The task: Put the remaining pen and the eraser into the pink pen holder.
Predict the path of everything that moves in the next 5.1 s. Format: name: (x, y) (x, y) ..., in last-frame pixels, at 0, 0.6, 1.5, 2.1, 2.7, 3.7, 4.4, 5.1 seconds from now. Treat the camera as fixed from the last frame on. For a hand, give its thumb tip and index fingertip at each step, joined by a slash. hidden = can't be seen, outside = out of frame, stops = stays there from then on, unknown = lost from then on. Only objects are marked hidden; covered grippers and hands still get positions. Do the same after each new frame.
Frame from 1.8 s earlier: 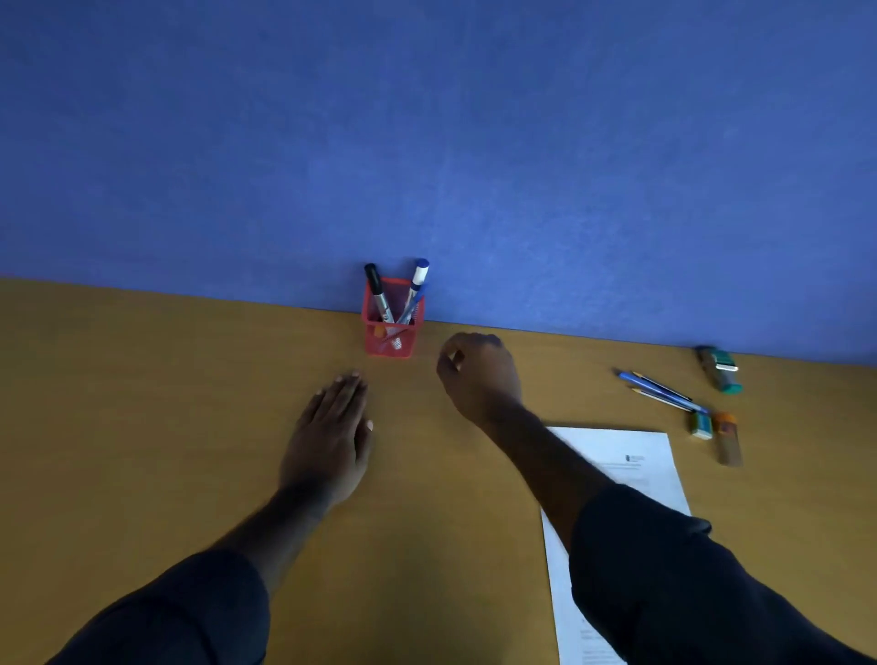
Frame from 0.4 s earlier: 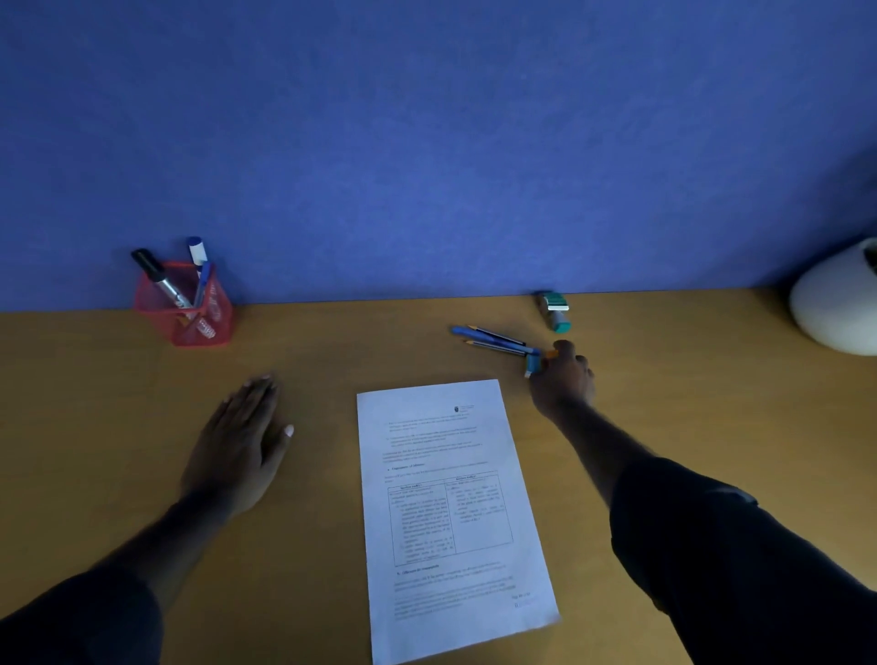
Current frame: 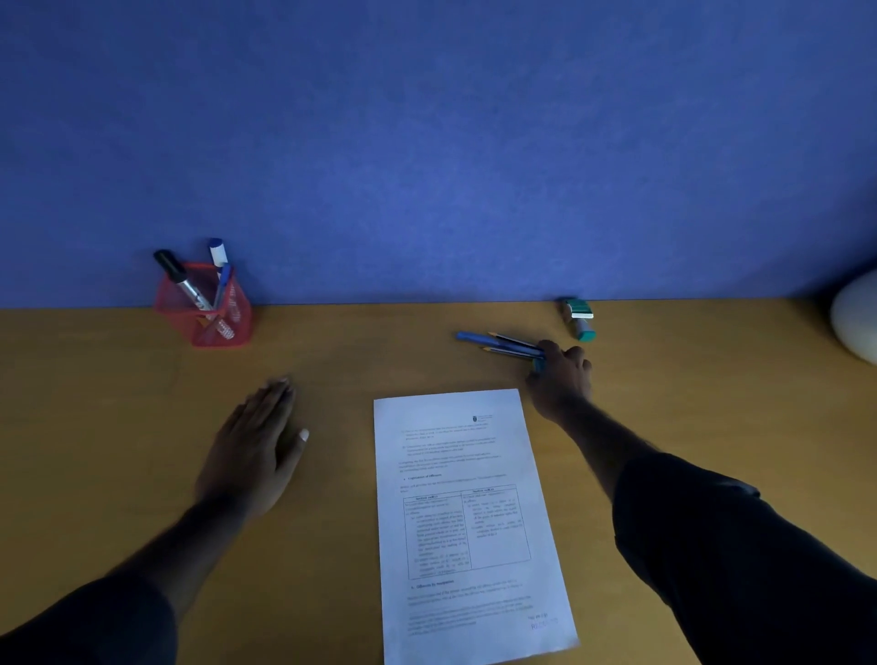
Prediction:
small clear tube with orange cap: (545, 346) (499, 312) (214, 279) (187, 306) stops
bunch of blue pen and pencils: (502, 344) (502, 344) (502, 344) (502, 344) (502, 344) (520, 336) (499, 353) (356, 283)
right hand: (534, 372)/(543, 343) (499, 320)/(496, 296) (210, 283)/(213, 267) (289, 301)/(289, 302) (499, 348)/(485, 326) (531, 360)/(519, 324) (509, 361)/(504, 349) (353, 297)/(368, 297)

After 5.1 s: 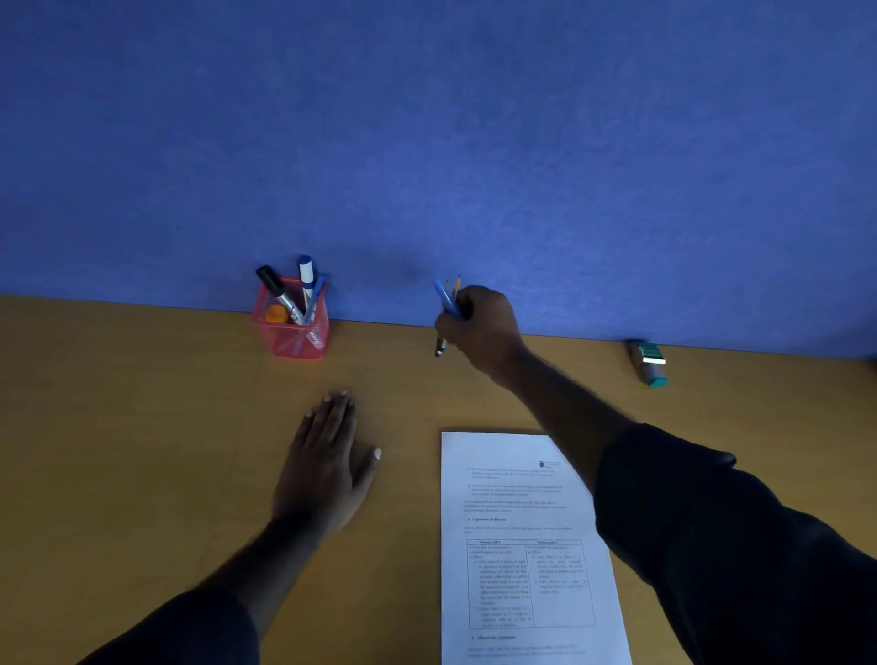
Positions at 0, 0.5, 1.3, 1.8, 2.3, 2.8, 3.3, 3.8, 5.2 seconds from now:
bunch of blue pen and pencils: (448, 313) (324, 274) (311, 286) (335, 249) (334, 265) (312, 312) (308, 318) (308, 318) hidden
white eraser in teal sleeve: (590, 419) (590, 419) (590, 419) (590, 419) (590, 419) (590, 419) (590, 419) hidden (245, 305)
right hand: (441, 326)/(456, 327) (326, 280)/(332, 286) (307, 290)/(318, 305) (328, 246)/(326, 252) (337, 267)/(334, 242) (321, 298)/(319, 293) (473, 369)/(479, 356) (596, 431)/(599, 427) (307, 299)/(306, 298)

